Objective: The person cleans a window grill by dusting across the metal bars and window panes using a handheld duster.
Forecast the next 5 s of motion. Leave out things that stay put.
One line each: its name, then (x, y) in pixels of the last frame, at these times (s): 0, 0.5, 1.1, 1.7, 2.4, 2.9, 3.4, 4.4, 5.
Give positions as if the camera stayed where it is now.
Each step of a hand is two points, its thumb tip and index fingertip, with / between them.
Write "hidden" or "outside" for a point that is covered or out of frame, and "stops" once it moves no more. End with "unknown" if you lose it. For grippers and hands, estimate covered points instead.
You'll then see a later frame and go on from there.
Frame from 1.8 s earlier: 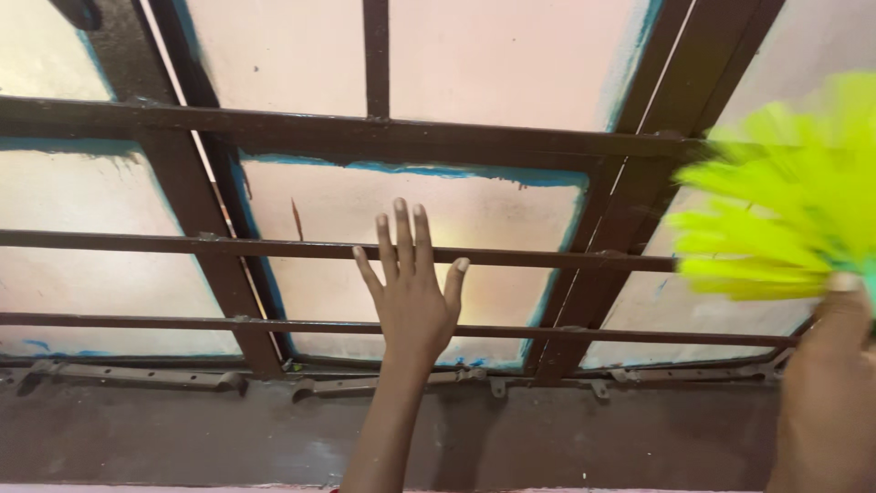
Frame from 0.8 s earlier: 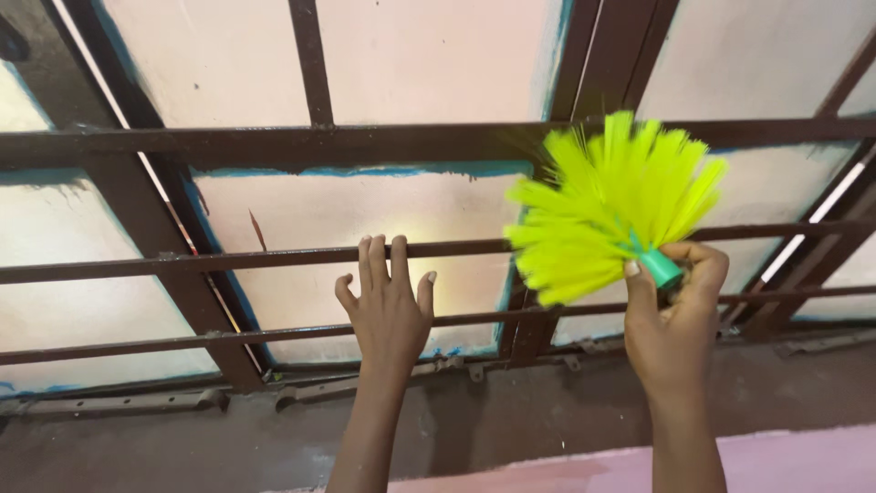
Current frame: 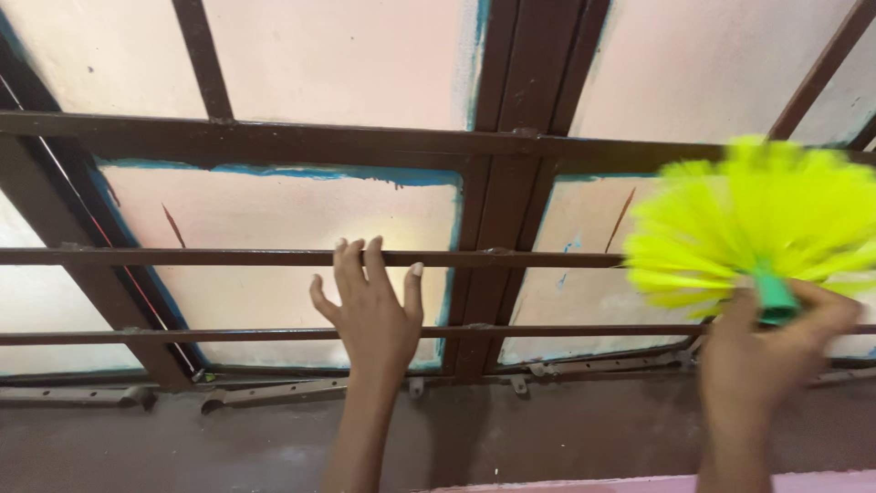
yellow bristle duster with green socket: (756, 236) (625, 231) (584, 230) (771, 235) (664, 19) (563, 260) outside outside (621, 149)
left hand: (412, 269)/(375, 244) (404, 267)/(382, 249) (402, 261)/(377, 255) (392, 255)/(374, 258) (397, 255)/(381, 257) (394, 250)/(382, 259) stops
right hand: (746, 298)/(794, 295) (665, 280)/(696, 269) (615, 286)/(647, 272) (770, 268)/(823, 279) (746, 61)/(814, 19) (602, 289)/(624, 259) outside outside (660, 209)/(700, 187)

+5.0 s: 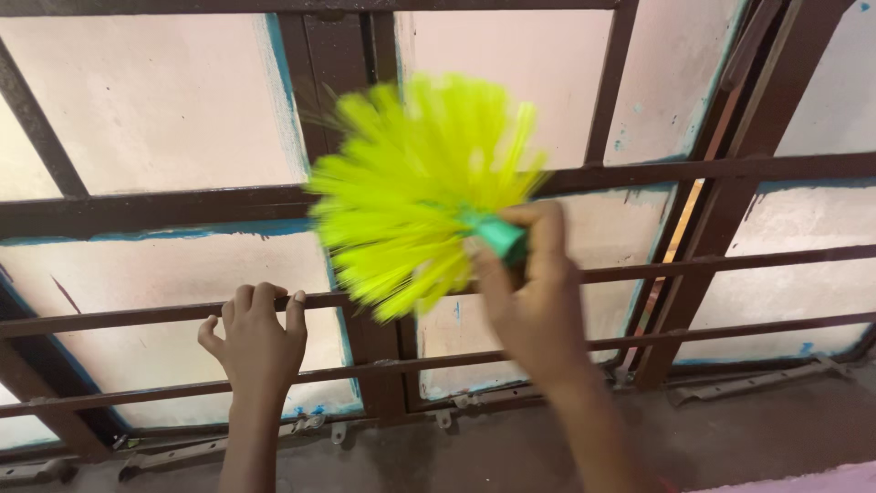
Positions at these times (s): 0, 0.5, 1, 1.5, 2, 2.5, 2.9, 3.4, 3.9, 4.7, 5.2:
yellow bristle duster with green socket: (431, 196) (738, 145) (631, 167) (577, 175) (701, 194) (490, 200) (632, 193) (618, 186) (612, 210) (546, 208) (759, 211)
left hand: (295, 299)/(281, 301) (328, 211)/(275, 167) (337, 212)/(291, 166) (338, 206)/(298, 171) (332, 207)/(292, 176) (330, 207)/(297, 176) (328, 208)/(298, 179) (332, 208)/(302, 185) (331, 206)/(297, 183) (336, 209)/(306, 190) (316, 214)/(290, 196)
right hand: (475, 244)/(502, 223) (730, 227)/(767, 231) (649, 223)/(681, 205) (578, 233)/(608, 223) (708, 255)/(751, 245) (515, 250)/(544, 235) (655, 246)/(683, 235) (612, 254)/(648, 250) (618, 276)/(647, 269) (582, 268)/(610, 255) (776, 279)/(819, 282)

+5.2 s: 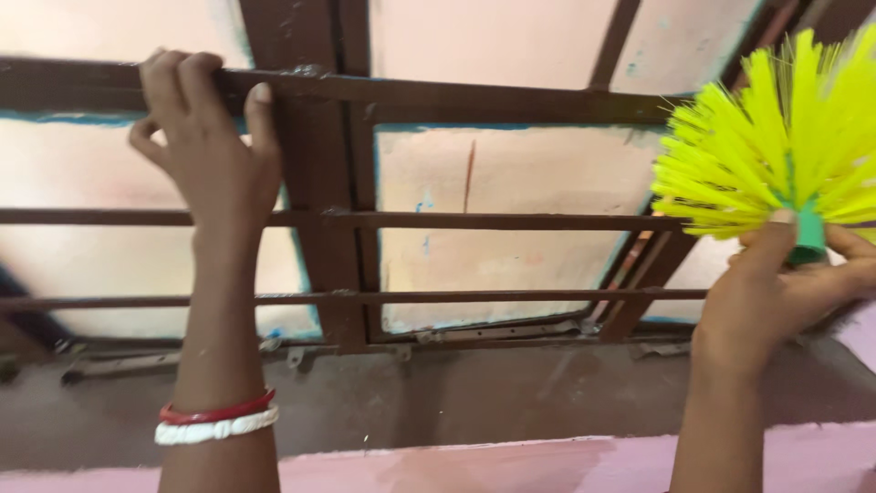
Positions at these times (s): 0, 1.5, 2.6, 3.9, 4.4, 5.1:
yellow bristle duster with green socket: (777, 148) (400, 175) (705, 21) (662, 21) outside outside
left hand: (252, 102)/(218, 74) (265, 109)/(243, 73) (270, 81)/(233, 51) (248, 97)/(212, 69) (246, 85)/(206, 68) (248, 93)/(210, 70)
right hand: (776, 229)/(825, 236) (450, 239)/(477, 219) (638, 111)/(690, 109) (694, 88)/(735, 77) (678, 10)/(742, 1) outside

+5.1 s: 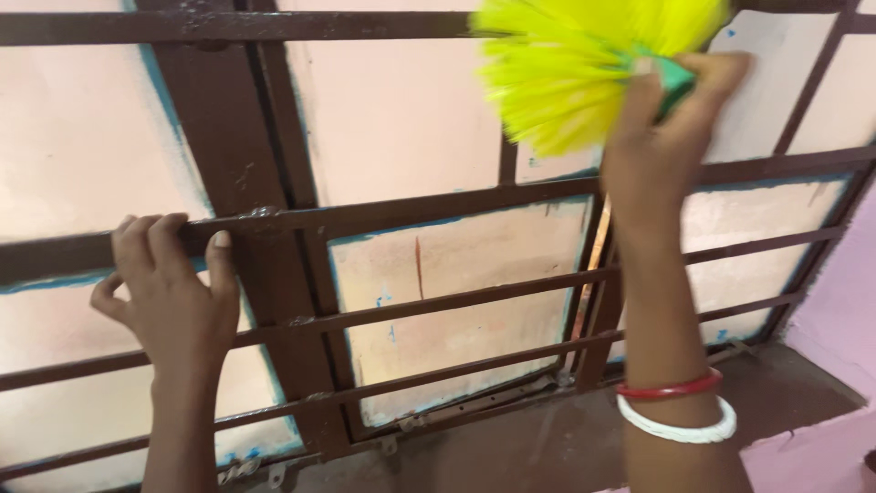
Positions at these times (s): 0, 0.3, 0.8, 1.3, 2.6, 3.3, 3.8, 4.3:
yellow bristle duster with green socket: (598, 58) (709, 75) (569, 142) (762, 159) (823, 185) (677, 209) (856, 176) (655, 220)
left hand: (219, 241)/(184, 227) (215, 242)/(161, 223) (421, 228)/(394, 197) (430, 223)/(394, 204) (419, 212)/(394, 197) (415, 214)/(390, 205) (417, 208)/(386, 198) (416, 208)/(391, 207)
right hand: (649, 70)/(679, 67) (702, 135)/(740, 133) (561, 203)/(605, 189) (779, 200)/(798, 208) (802, 251)/(841, 256) (708, 266)/(731, 257) (859, 230)/outside (700, 260)/(716, 245)

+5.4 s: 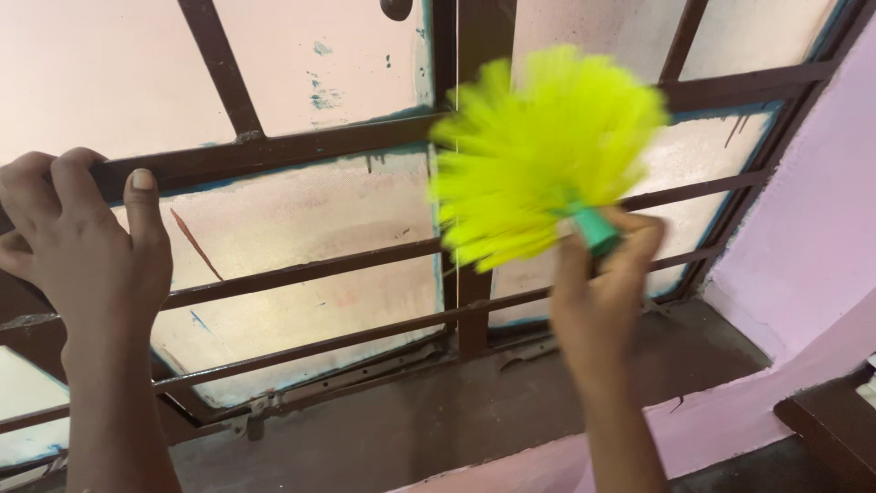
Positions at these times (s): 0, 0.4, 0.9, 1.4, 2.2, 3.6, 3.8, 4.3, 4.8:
yellow bristle duster with green socket: (545, 162) (676, 98) (670, 91) (636, 93) outside (769, 84) (703, 98) (736, 83) (820, 71)
left hand: (134, 187)/(93, 170) (177, 164)/(109, 143) (303, 142)/(253, 117) (302, 146)/(267, 139) (305, 151)/(276, 154) (302, 145)/(270, 150) stops
right hand: (570, 234)/(603, 221) (677, 163)/(713, 175) (682, 150)/(716, 150) (640, 180)/(676, 165) outside (766, 153)/(808, 160) (699, 172)/(741, 167) (743, 160)/(780, 156) (861, 129)/(846, 121)

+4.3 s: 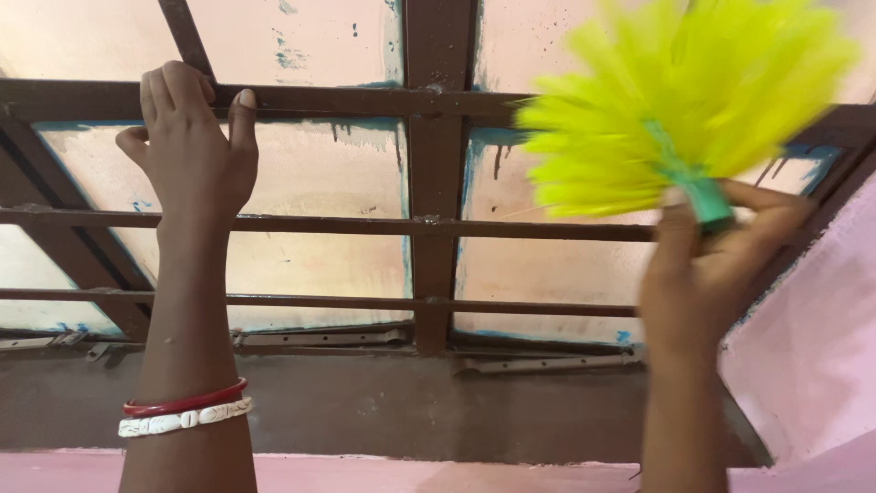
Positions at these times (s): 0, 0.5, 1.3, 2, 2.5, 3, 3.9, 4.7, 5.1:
yellow bristle duster with green socket: (677, 107) (805, 112) (707, 25) (841, 5) outside outside outside outside outside
right hand: (671, 197)/(716, 201) (839, 191)/(829, 179) (726, 101)/(776, 93) outside/(872, 34) (630, 14)/(682, 24) outside outside outside outside

